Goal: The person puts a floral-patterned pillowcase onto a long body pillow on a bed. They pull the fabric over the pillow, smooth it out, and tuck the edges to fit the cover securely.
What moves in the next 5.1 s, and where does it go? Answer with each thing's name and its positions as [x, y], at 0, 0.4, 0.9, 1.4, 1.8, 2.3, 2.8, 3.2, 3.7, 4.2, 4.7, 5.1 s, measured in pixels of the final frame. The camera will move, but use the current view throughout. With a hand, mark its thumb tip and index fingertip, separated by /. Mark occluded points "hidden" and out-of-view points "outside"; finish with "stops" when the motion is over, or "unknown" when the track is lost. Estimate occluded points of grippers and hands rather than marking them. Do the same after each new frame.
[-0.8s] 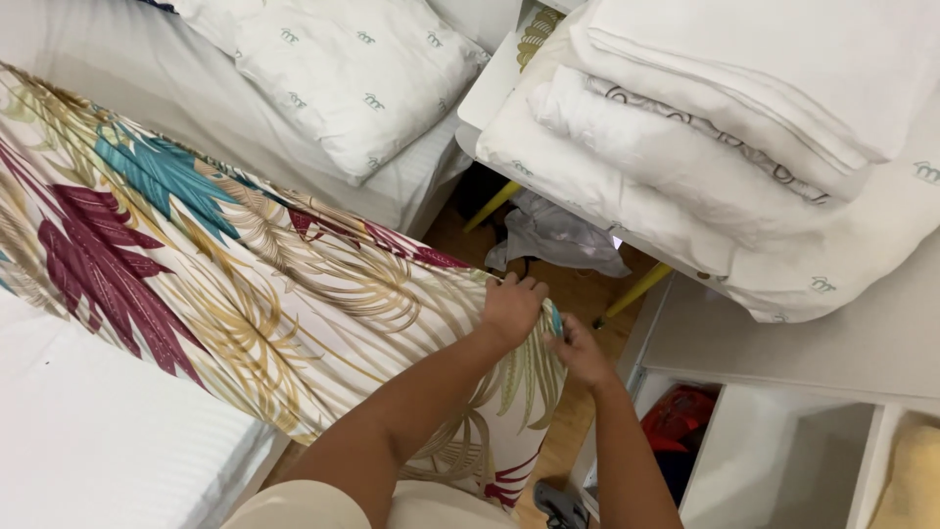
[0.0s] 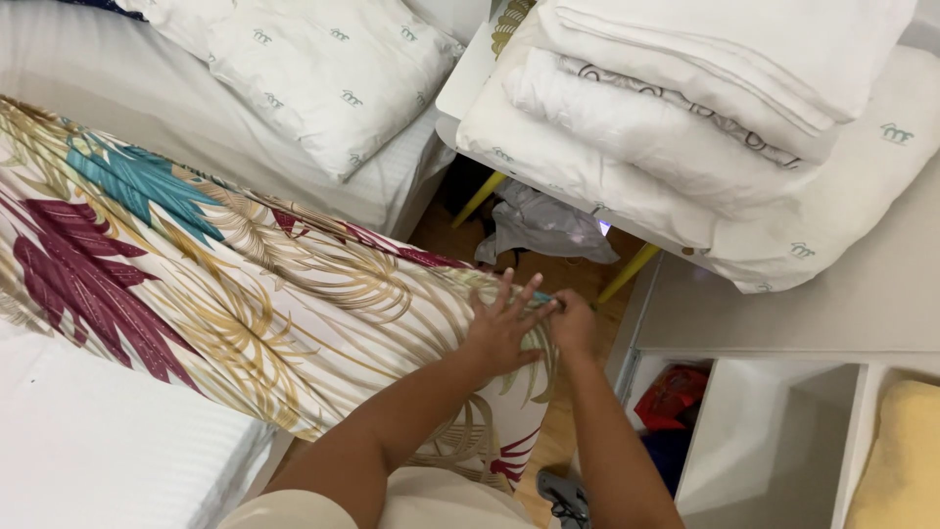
floral leaf-patterned fabric cover: [257, 294] [265, 314] [235, 315] [195, 309] [150, 297] [132, 282] [143, 274] [94, 253] outside [32, 155] [6, 133] [58, 163]
left hand: [541, 358]/[550, 301] [478, 319]/[473, 287] [394, 300]/[374, 259] [299, 296]/[278, 255] [190, 271]/[165, 232] [106, 229]/[87, 194] [85, 208]/[63, 171] [10, 173]/outside outside outside outside outside
right hand: [553, 305]/[553, 296] [489, 302]/[489, 290] [409, 313]/[422, 273] [313, 318]/[316, 272] [199, 291]/[190, 247] [118, 235]/[103, 198] [95, 208]/[84, 171] [43, 171]/[24, 128] outside outside outside [3, 54]/[12, 53]

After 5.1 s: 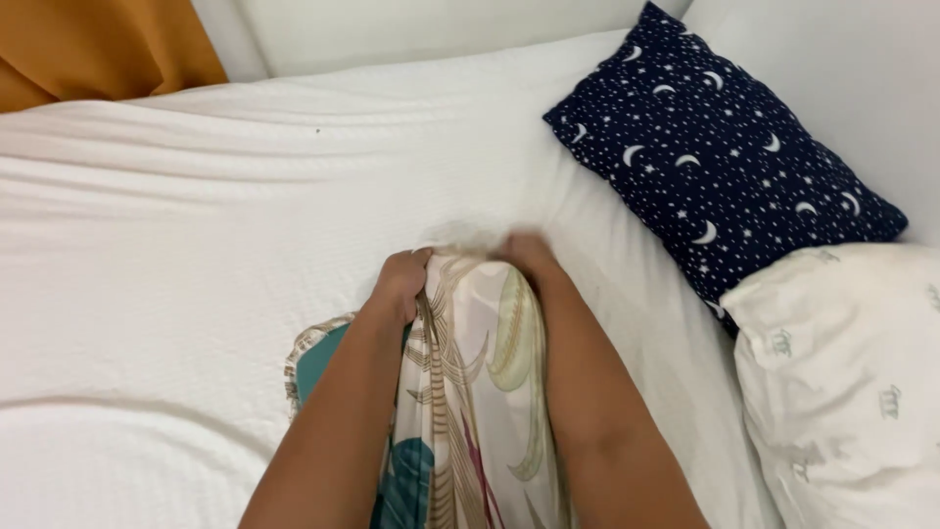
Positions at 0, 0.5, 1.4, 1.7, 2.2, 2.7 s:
floral leaf-patterned fabric cover: [470, 411] [487, 418] [470, 448] [432, 432] [460, 435] [459, 449]
left hand: [428, 247]/[438, 259] [412, 260]/[424, 261] [439, 312]/[431, 306] [294, 281]/[298, 299] [353, 373]/[363, 377] [340, 380]/[330, 361]
right hand: [502, 253]/[507, 250] [483, 247]/[477, 216] [452, 261]/[425, 248] [420, 262]/[430, 256] [426, 269]/[442, 269] [436, 296]/[438, 288]

